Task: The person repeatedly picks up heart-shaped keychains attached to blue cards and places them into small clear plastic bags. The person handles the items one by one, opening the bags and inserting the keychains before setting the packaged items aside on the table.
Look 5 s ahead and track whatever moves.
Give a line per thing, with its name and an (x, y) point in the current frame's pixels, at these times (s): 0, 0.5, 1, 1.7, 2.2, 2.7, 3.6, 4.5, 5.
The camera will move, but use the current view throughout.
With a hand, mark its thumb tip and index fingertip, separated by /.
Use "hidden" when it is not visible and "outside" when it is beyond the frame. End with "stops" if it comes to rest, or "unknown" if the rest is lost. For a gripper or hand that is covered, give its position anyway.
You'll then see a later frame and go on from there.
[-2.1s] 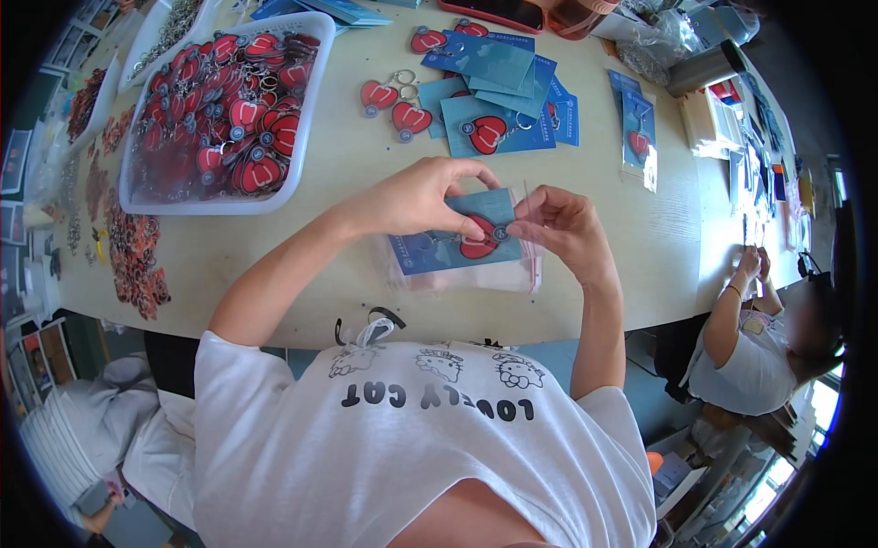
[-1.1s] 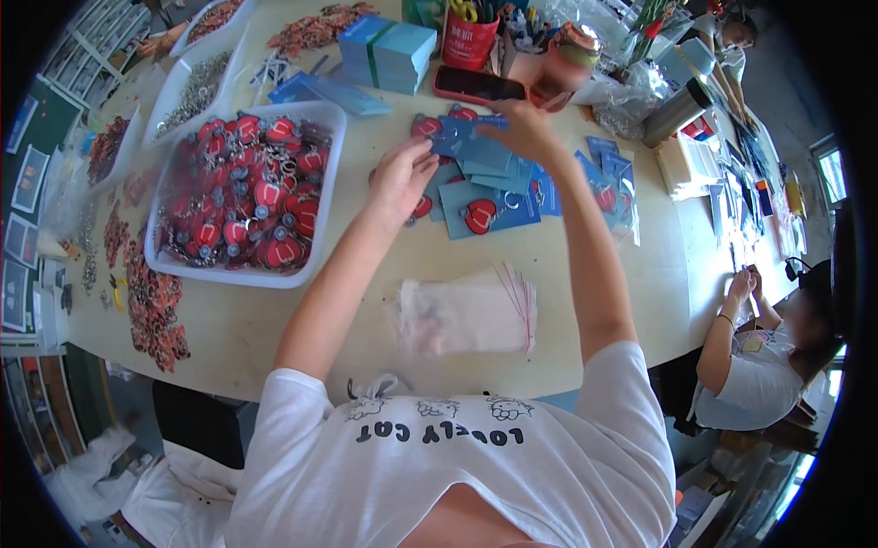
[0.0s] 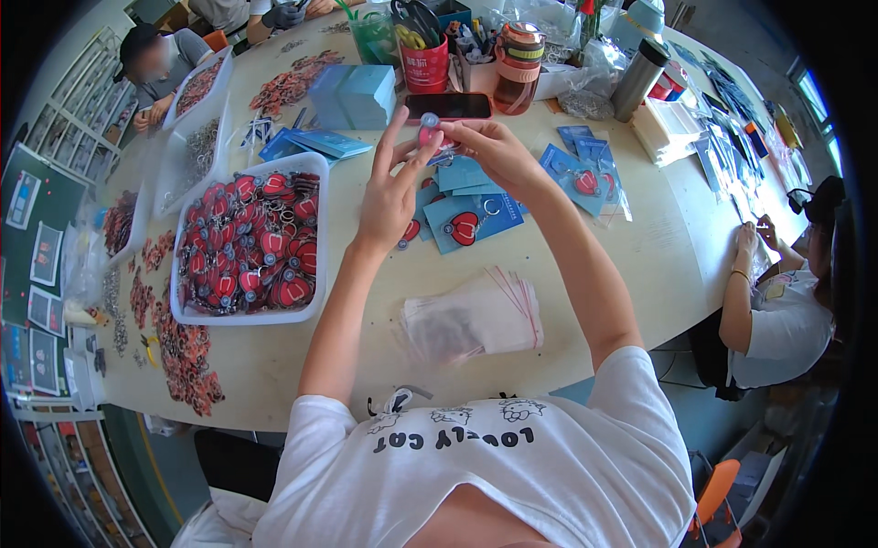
blue card with heart keychain: (439, 140) (414, 164) (423, 154) (542, 223) (517, 246) (525, 266) (461, 294) (595, 148) (595, 148)
blue card with heart keychain: hidden hidden hidden (458, 160) (458, 160) (458, 160) (458, 160) (456, 147) (431, 92)
small clear plastic bag: hidden hidden hidden (468, 319) (460, 309) (460, 308) (467, 293) (598, 154) (598, 154)
left hand: (414, 161)/(435, 131) (371, 141)/(374, 125) (381, 152)/(374, 135) (450, 297)/(449, 291) (445, 289)/(441, 280) (452, 287)/(449, 276) (496, 279)/(490, 257) (439, 160)/(422, 144) (376, 100)/(404, 95)
right hand: (450, 130)/(434, 131) (473, 186)/(450, 177) (466, 180)/(469, 176) (571, 240)/(566, 231) (551, 252)/(545, 240) (554, 250)/(548, 248) (527, 263)/(520, 254) (465, 136)/(474, 123) (472, 63)/(466, 56)

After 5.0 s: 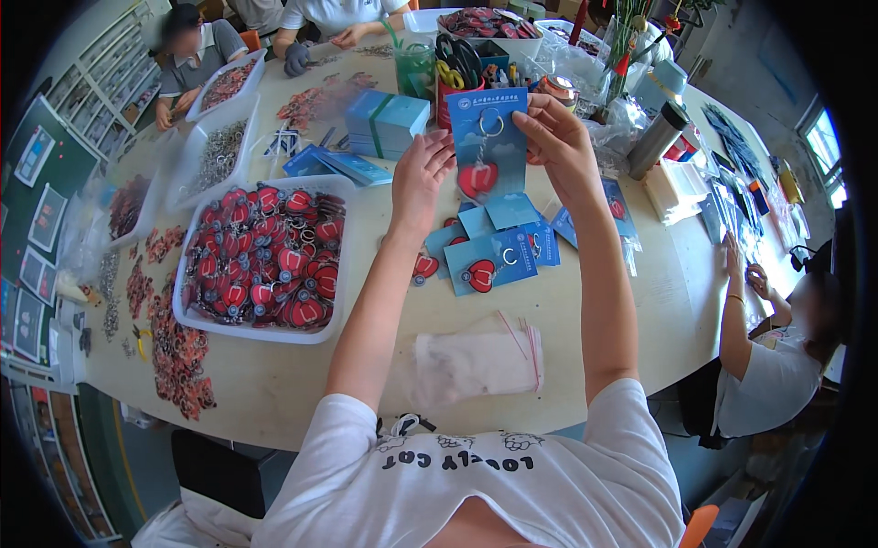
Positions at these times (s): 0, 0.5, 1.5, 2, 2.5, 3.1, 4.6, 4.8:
blue card with heart keychain: (487, 144) (460, 173) (548, 284) (532, 285) (533, 296) (551, 266) (455, 354) (516, 298)
small clear plastic bag: hidden hidden (468, 347) (457, 338) (454, 333) (458, 330) (462, 352) (521, 298)
left hand: (418, 136)/(444, 134) (462, 169)/(458, 159) (452, 331)/(459, 320) (444, 317)/(443, 318) (452, 315)/(451, 317) (458, 312)/(456, 313) (491, 319)/(487, 314) (514, 260)/(507, 255)
right hand: (519, 117)/(513, 109) (501, 200)/(492, 201) (587, 293)/(579, 299) (573, 282)/(566, 292) (578, 280)/(575, 289) (585, 269)/(584, 279) (515, 322)/(513, 319) (573, 294)/(570, 287)

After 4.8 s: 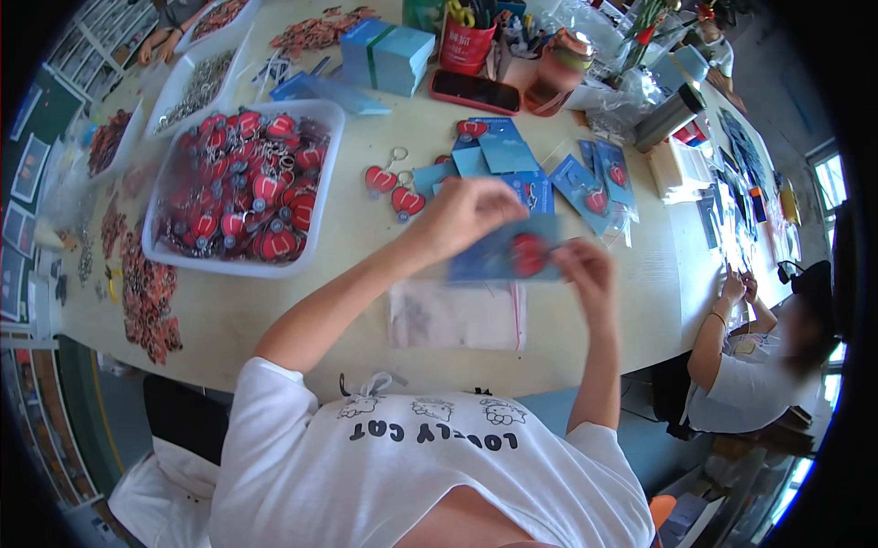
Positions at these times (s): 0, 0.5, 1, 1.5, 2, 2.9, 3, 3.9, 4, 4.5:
blue card with heart keychain: (508, 249) (615, 174) stops
blue card with heart keychain: (505, 147) (508, 146) (533, 90) (479, 103) (459, 104) (568, 182) (560, 199) (511, 259) (518, 259) (472, 277)
small clear plastic bag: (513, 249) (618, 181) stops
small clear plastic bag: hidden hidden hidden hidden hidden (447, 297) (442, 301) (437, 296) (443, 290) (476, 276)
left hand: (512, 207)/(504, 201) (483, 137)/(477, 116) (481, 99)/(490, 99) (463, 94)/(476, 101) (442, 100)/(459, 112) (447, 289)/(434, 254) (441, 299)/(429, 266) (450, 275)/(436, 256) (460, 277)/(447, 257) (479, 278)/(467, 249)
right hand: (569, 254)/(566, 246) (527, 133)/(541, 136) (567, 81)/(566, 76) (476, 150)/(510, 104) (475, 165)/(483, 128) (597, 223)/(585, 221) (590, 233)/(581, 242) (558, 249)/(547, 244) (556, 248)/(548, 244) (518, 269)/(519, 265)

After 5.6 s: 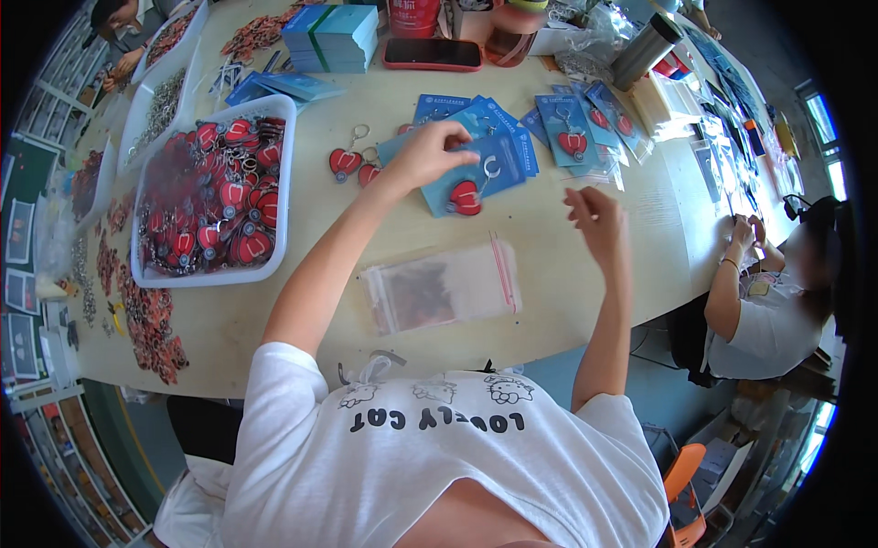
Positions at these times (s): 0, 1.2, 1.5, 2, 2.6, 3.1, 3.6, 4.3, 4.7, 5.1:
blue card with heart keychain: (473, 175) (562, 145) (554, 187) (535, 212) (522, 223) (508, 247) (432, 288) (567, 132) stops
blue card with heart keychain: hidden (463, 139) (463, 139) (463, 139) (463, 139) (463, 139) (463, 139) (461, 141) (469, 111) (476, 95)
small clear plastic bag: hidden (446, 288) (452, 288) (437, 275) (441, 277) (443, 280) (437, 287) (571, 140) stops
left hand: (474, 157)/(467, 139) (446, 266)/(435, 233) (437, 267)/(427, 252) (418, 249)/(415, 249) (429, 251)/(424, 248) (450, 261)/(444, 258) (471, 266)/(467, 261) (489, 112)/(467, 101) (469, 68)/(469, 66) (458, 46)/(453, 42)
right hand: (568, 195)/(571, 202) (582, 191)/(581, 179) (577, 222)/(573, 214) (575, 219)/(564, 218) (570, 211)/(561, 215) (549, 231)/(545, 216) (491, 260)/(494, 256) (574, 173)/(577, 182) (516, 159)/(540, 127) (500, 133)/(485, 124)

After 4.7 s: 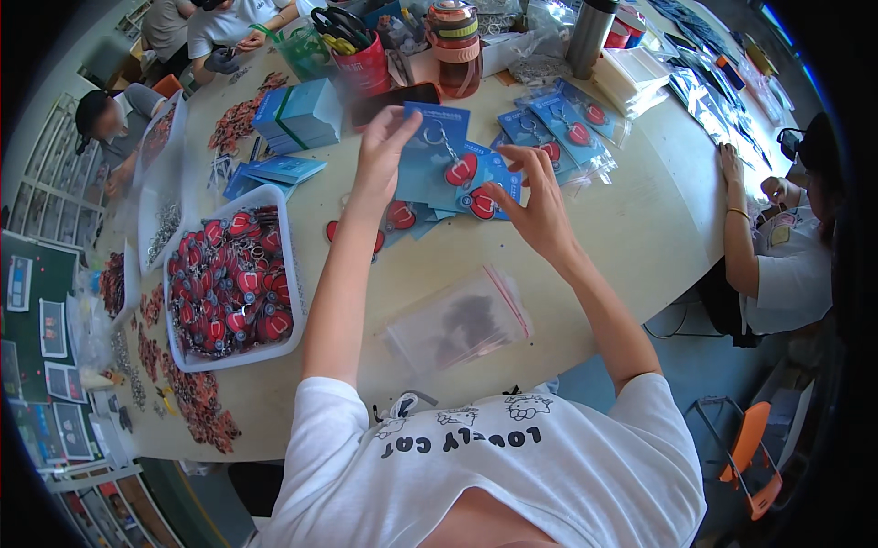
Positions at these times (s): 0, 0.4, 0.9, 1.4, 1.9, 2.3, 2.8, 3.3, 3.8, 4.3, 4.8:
blue card with heart keychain: (434, 155) (428, 144) (414, 149) (416, 133) (413, 134) (413, 141) (528, 211) (530, 230) (522, 262) (519, 264) (504, 244)
small clear plastic bag: hidden hidden hidden hidden hidden hidden (461, 326) (446, 323) (432, 318) (426, 324) (432, 325)
left hand: (419, 116)/(419, 114) (389, 109)/(387, 105) (364, 125)/(364, 126) (389, 146)/(374, 141) (368, 127)/(357, 126) (362, 132)/(353, 127) (442, 315)/(426, 295) (427, 305)/(432, 293) (411, 292)/(408, 287) (418, 305)/(413, 304) (423, 300)/(421, 302)
right hand: (486, 190)/(499, 151) (460, 173)/(446, 167) (461, 191)/(438, 165) (426, 178)/(458, 145) (428, 166)/(452, 132) (462, 172)/(447, 171) (560, 236)/(546, 236) (569, 239)/(558, 233) (556, 269)/(566, 274) (552, 275)/(567, 280) (548, 248)/(538, 240)

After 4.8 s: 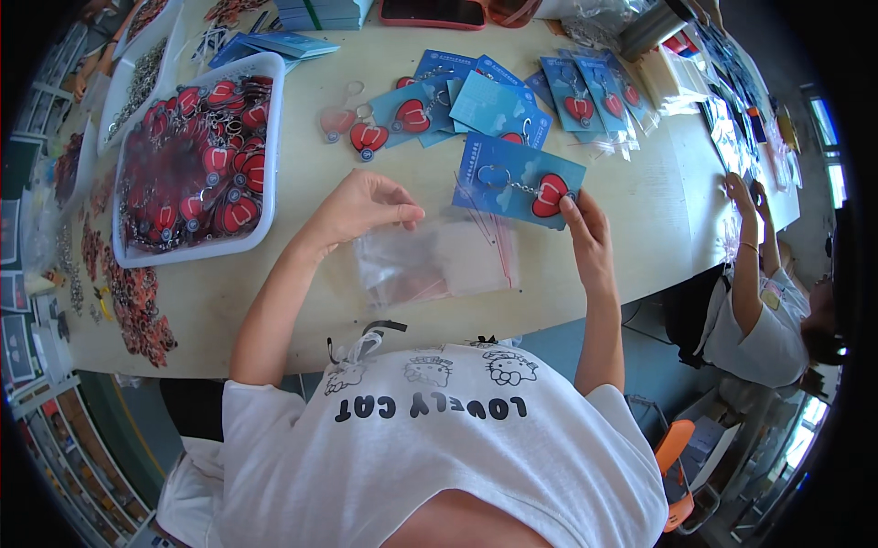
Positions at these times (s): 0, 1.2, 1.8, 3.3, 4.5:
blue card with heart keychain: (519, 181) (438, 222) (446, 230) (613, 98) (613, 98)
blue card with heart keychain: (499, 110) (499, 110) (499, 110) (477, 75) (444, 63)
small clear plastic bag: (428, 247) (430, 231) (452, 229) (616, 107) (616, 107)
left hand: (419, 216)/(415, 218) (440, 226)/(435, 216) (468, 221)/(466, 209) (445, 30)/(436, 30) (391, 37)/(384, 43)
right hand: (567, 200)/(554, 188) (482, 216)/(490, 208) (514, 220)/(512, 204) (501, 108)/(498, 95) (456, 112)/(502, 89)

